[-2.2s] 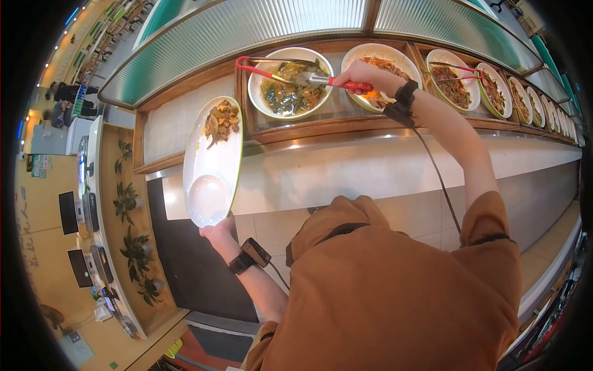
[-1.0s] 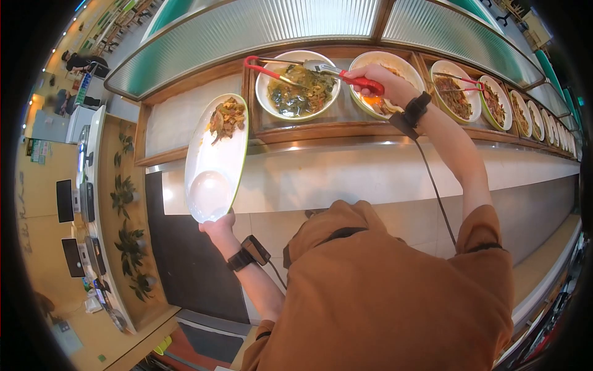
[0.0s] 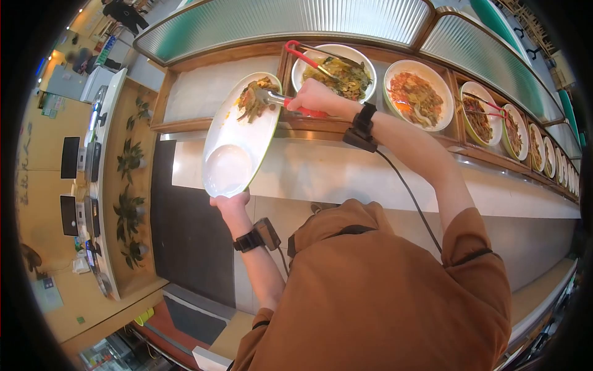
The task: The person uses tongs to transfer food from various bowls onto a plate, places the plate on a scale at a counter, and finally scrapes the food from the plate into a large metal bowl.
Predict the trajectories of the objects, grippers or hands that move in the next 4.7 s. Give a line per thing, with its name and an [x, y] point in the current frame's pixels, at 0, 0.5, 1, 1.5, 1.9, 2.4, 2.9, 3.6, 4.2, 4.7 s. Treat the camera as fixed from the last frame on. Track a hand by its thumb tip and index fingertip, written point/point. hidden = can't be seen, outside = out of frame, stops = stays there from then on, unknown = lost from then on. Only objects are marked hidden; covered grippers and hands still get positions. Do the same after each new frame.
metal tongs with red handles: [290, 104] [296, 95] [378, 74] [372, 81] [374, 79] [373, 85] [380, 85] [299, 95] [295, 101] [302, 96]
right hand: [291, 106]/[302, 110] [303, 100]/[317, 104] [382, 74]/[388, 82] [372, 81]/[377, 85] [375, 79]/[378, 85] [374, 85]/[378, 90] [383, 85]/[387, 92] [303, 100]/[312, 100] [301, 112]/[311, 106] [314, 103]/[331, 101]

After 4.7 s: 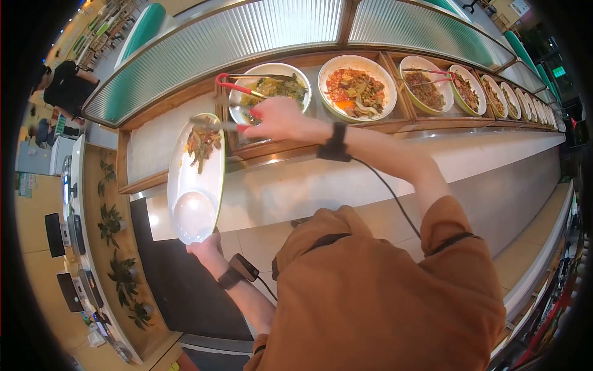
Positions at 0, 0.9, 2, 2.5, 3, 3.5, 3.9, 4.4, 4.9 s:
white oval plate with green rim: [196, 179] [195, 178] [197, 180] [197, 178] [196, 176] [200, 176] [206, 181] [207, 187] [148, 230]
metal tongs with red handles: [238, 128] [383, 102] [377, 97] stops
portion of green vegetables: [201, 151] [202, 150] [201, 148] [200, 149] [199, 147] [200, 148] [198, 155] [186, 163] [128, 218]
left hand: [186, 226]/[193, 220] [188, 224]/[194, 220] [185, 221]/[188, 215] [186, 229]/[189, 215] [203, 217]/[197, 212] [188, 233]/[194, 218] [215, 239]/[213, 219] [212, 236]/[213, 218] [176, 266]/[171, 247]
right hand: [246, 133]/[264, 125] [392, 118]/[403, 118] [387, 112]/[398, 102] [277, 166]/[276, 161] [213, 206]/[213, 200] [222, 195]/[221, 194] [236, 198]/[222, 180] [245, 193]/[227, 182] [169, 227]/[164, 223]

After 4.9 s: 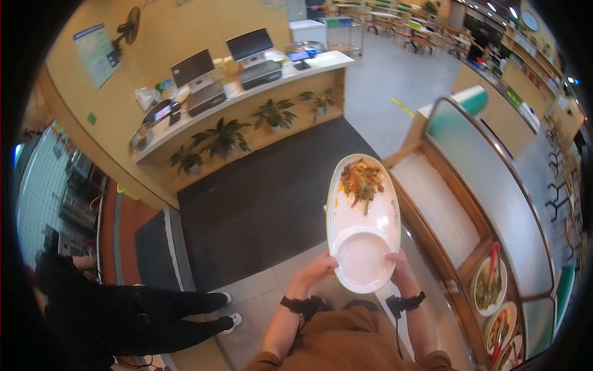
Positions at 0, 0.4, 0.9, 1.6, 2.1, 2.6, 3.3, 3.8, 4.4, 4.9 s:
white oval plate with green rim: [363, 224] [274, 181] [231, 141] [242, 81] [256, 68] [262, 70] [263, 77] stops
portion of green vegetables: [363, 189] [258, 160] [215, 136] [231, 76] [243, 68] [250, 74] [251, 81] stops
left hand: [336, 266]/[346, 249] [279, 218]/[282, 205] [241, 151]/[242, 149] [232, 92]/[240, 96] [220, 99]/[223, 99] [230, 91]/[231, 92] [232, 87]/[232, 88] [235, 99]/[235, 98] [227, 142]/[229, 140] [220, 154]/[220, 153]
right hand: [387, 257]/[378, 242] [310, 203]/[306, 201] [262, 147]/[259, 145] [268, 85]/[269, 86] [280, 63]/[279, 65] [281, 60]/[278, 63] [282, 66]/[282, 69] [285, 72]/[289, 72] [292, 123]/[290, 123] [281, 125]/[283, 128]

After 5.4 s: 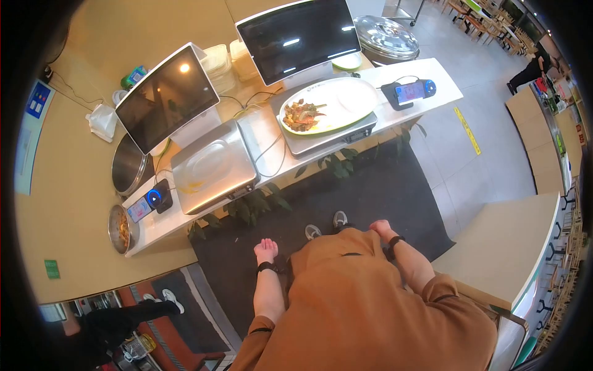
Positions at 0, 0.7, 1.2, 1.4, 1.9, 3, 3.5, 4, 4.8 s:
white oval plate with green rim: [329, 106] [329, 106] [329, 106] [329, 106] [329, 106] [328, 111] [334, 109] [303, 133] [140, 202]
portion of green vegetables: [307, 113] [307, 113] [307, 113] [307, 113] [307, 113] [307, 117] [309, 114] [268, 134] [125, 207]
left hand: [260, 244]/[260, 239] [264, 252]/[263, 247] [268, 255]/[266, 249] [268, 251]/[268, 246] [265, 252]/[264, 248] [271, 277]/[268, 273] [259, 236]/[260, 230] [246, 187]/[268, 182] [147, 216]/[153, 210]
right hand: [371, 226]/[369, 227] [370, 213]/[368, 216] [373, 216]/[370, 218] [377, 219]/[374, 222] [402, 102]/[400, 100] [371, 95]/[369, 98] [380, 92]/[374, 93] [366, 132]/[360, 121] [162, 194]/[160, 185]

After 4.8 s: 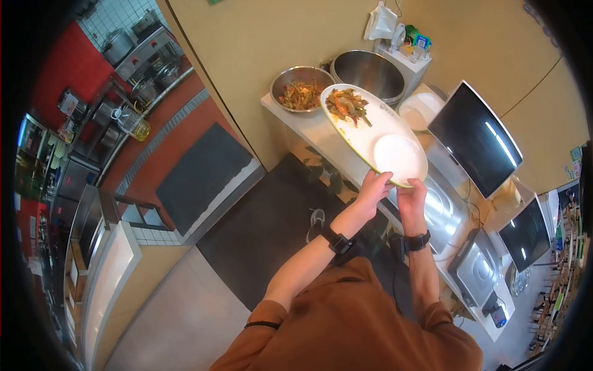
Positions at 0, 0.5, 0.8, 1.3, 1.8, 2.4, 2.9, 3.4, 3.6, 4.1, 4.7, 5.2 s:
white oval plate with green rim: [374, 135] [343, 105] [337, 104] [330, 104] [334, 98] [328, 95] [323, 87] [324, 94] [327, 93] [325, 85] [329, 88] [322, 91]
portion of green vegetables: [354, 109] [325, 85] [319, 84] [311, 89] [316, 82] hidden hidden hidden hidden hidden hidden hidden
left hand: [390, 173]/[387, 169] [351, 127]/[351, 125] [339, 124]/[341, 122] [333, 123]/[336, 122] [334, 109]/[338, 113] [334, 96]/[343, 106] [336, 95]/[346, 98] [331, 95]/[344, 104] [337, 98]/[348, 105] [345, 93]/[350, 93] [344, 96]/[354, 102] [356, 97]/[360, 94]
right hand: [409, 179]/[409, 166] [371, 132]/[372, 121] [362, 129]/[364, 118] [356, 120]/[357, 109] [349, 118]/[354, 103] [339, 114]/[343, 93] [336, 109]/[336, 87] [343, 114]/[342, 93] [343, 114]/[343, 92] [346, 105]/[340, 82] [343, 105]/[345, 86] [339, 91]/[332, 73]

